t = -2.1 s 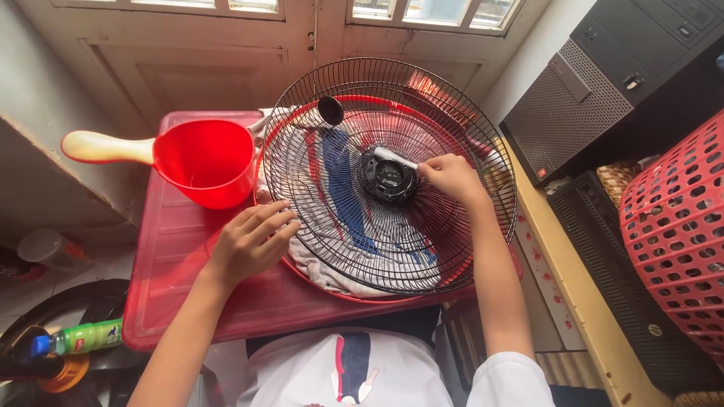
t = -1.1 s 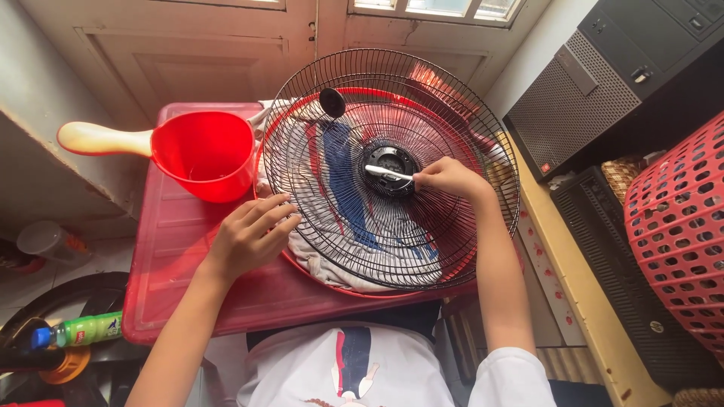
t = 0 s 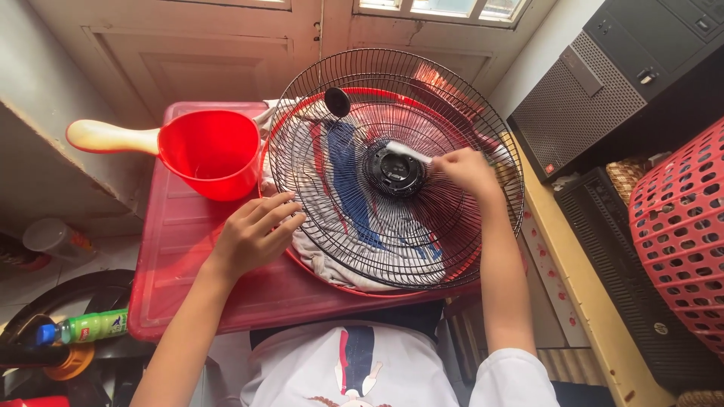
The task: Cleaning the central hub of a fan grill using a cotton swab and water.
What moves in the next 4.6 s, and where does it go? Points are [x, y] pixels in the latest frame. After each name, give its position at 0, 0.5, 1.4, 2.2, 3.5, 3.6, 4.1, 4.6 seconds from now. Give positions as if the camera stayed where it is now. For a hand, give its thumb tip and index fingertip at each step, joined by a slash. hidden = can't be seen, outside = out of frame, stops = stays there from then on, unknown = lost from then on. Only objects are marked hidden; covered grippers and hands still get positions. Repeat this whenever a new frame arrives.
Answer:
white toothbrush: [415, 155] [416, 172] [407, 175] [431, 167] [430, 185] [432, 183] [400, 167] [402, 166]
right hand: [427, 170]/[429, 178] [433, 179]/[437, 186] [426, 179]/[433, 192] [452, 170]/[453, 183] [454, 188]/[451, 194] [455, 188]/[453, 194] [418, 169]/[419, 179] [421, 170]/[421, 182]

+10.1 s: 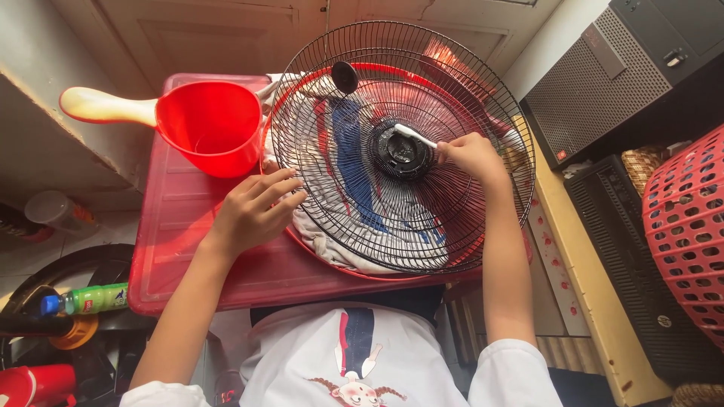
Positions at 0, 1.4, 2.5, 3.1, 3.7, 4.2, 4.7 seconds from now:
white toothbrush: [421, 138] [438, 141] [448, 155] [442, 147] [441, 146] [435, 163] [437, 149]
right hand: [436, 148]/[434, 162] [453, 155]/[454, 169] [471, 162]/[468, 174] [461, 155]/[461, 167] [461, 153]/[461, 162] [457, 167]/[455, 174] [456, 155]/[456, 162]

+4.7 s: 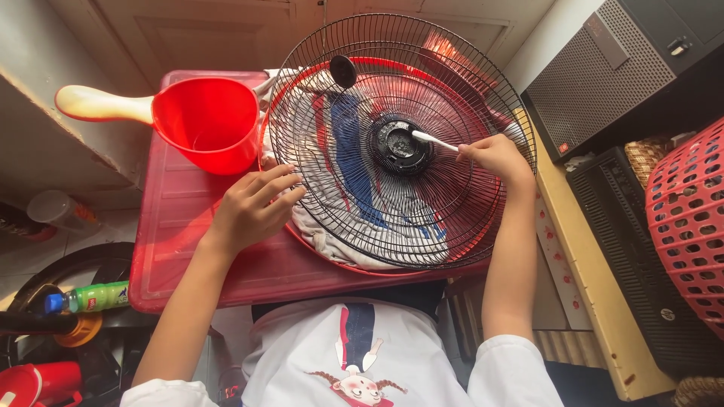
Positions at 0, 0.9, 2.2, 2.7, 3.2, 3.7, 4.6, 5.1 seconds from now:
white toothbrush: [439, 142] [441, 141] [426, 159] [431, 157] [443, 142] [438, 145] [418, 150] [429, 140]
right hand: [458, 148]/[459, 155] [462, 150]/[461, 163] [448, 164]/[450, 171] [452, 161]/[454, 167] [454, 137]/[457, 154] [456, 142]/[457, 154] [438, 156]/[441, 170] [445, 151]/[448, 165]

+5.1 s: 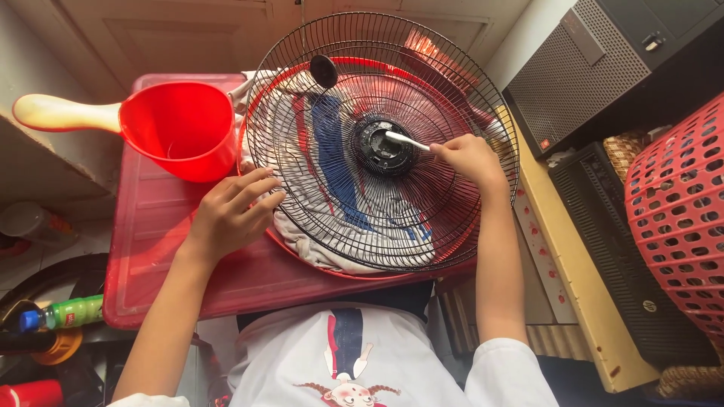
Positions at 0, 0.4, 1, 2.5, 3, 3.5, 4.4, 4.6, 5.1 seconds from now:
white toothbrush: [412, 141] [412, 144] [400, 155] [409, 145] [399, 154] [400, 147] [399, 150] [407, 141] [410, 141]
left hand: [272, 200]/[285, 195] [272, 200]/[286, 195] [273, 199]/[285, 195] [273, 199]/[285, 194] [273, 200]/[285, 194] [272, 200]/[286, 194] [277, 203]/[286, 194] [280, 207]/[285, 195] [286, 216]/[287, 206]

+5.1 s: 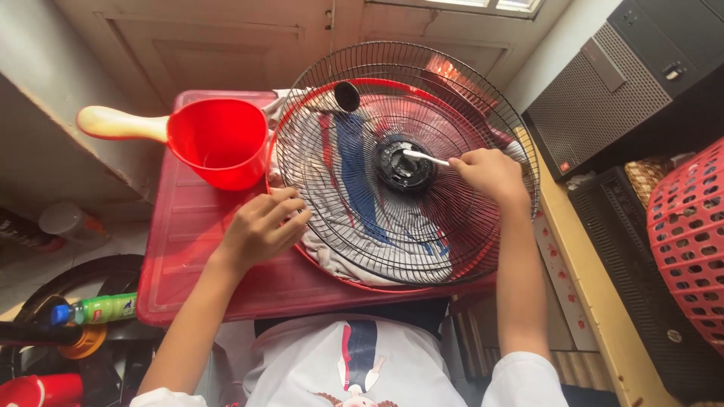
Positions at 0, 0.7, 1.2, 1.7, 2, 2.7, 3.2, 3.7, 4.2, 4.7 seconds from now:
white toothbrush: [430, 158] [429, 160] [420, 137] [418, 142] [423, 142] [433, 147] [432, 163] [426, 165] [430, 172] [423, 176]
black plastic fan knob: [346, 96] [346, 96] [346, 96] [398, 238] [409, 226] [402, 113] stops
left hand: [309, 224]/[310, 216] [391, 327]/[404, 320] [355, 232]/[358, 221] [387, 252]/[397, 223] [395, 238]/[405, 212] [372, 159]/[350, 165] [359, 186]/[337, 199] [360, 189]/[345, 195] stops
right hand: [448, 158]/[455, 175] [452, 152]/[470, 172] [441, 140]/[447, 148] [441, 141]/[446, 150] [448, 145]/[452, 153] [455, 149]/[460, 159] [450, 162]/[460, 179] [443, 168]/[451, 183] [450, 174]/[457, 190] [445, 179]/[451, 194]

